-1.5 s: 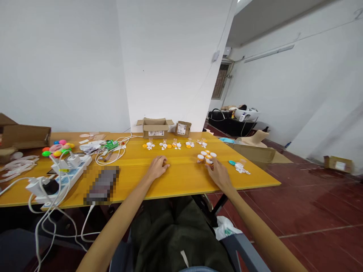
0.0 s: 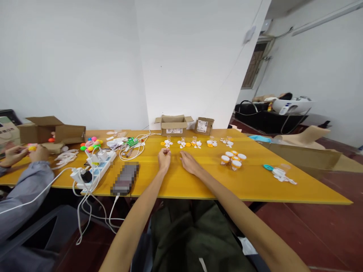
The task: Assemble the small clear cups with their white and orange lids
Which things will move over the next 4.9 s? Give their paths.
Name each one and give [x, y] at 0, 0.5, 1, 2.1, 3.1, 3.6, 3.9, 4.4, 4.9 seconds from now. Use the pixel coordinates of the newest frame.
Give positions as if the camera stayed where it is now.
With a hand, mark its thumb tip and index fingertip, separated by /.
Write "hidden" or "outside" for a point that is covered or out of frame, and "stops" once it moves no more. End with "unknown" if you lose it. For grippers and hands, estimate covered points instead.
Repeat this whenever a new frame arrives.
bunch of small white pieces with clear cup and lids: [167, 143] [167, 143] [169, 142] [169, 145] [172, 157] [174, 161] stops
left hand: [170, 152]/[170, 151] [163, 151]/[163, 148] [164, 142]/[164, 141] [168, 140]/[169, 145] [171, 150]/[171, 157] [173, 157]/[173, 156] [171, 164]/[172, 155] [169, 162]/[171, 153] [168, 158]/[170, 150]
right hand: [179, 159]/[176, 156] [170, 148]/[169, 145] [173, 149]/[169, 143] [169, 151]/[165, 144] [173, 161]/[167, 154] [171, 166]/[166, 158] [172, 167]/[167, 157] [175, 166]/[171, 164] [176, 165]/[171, 164]

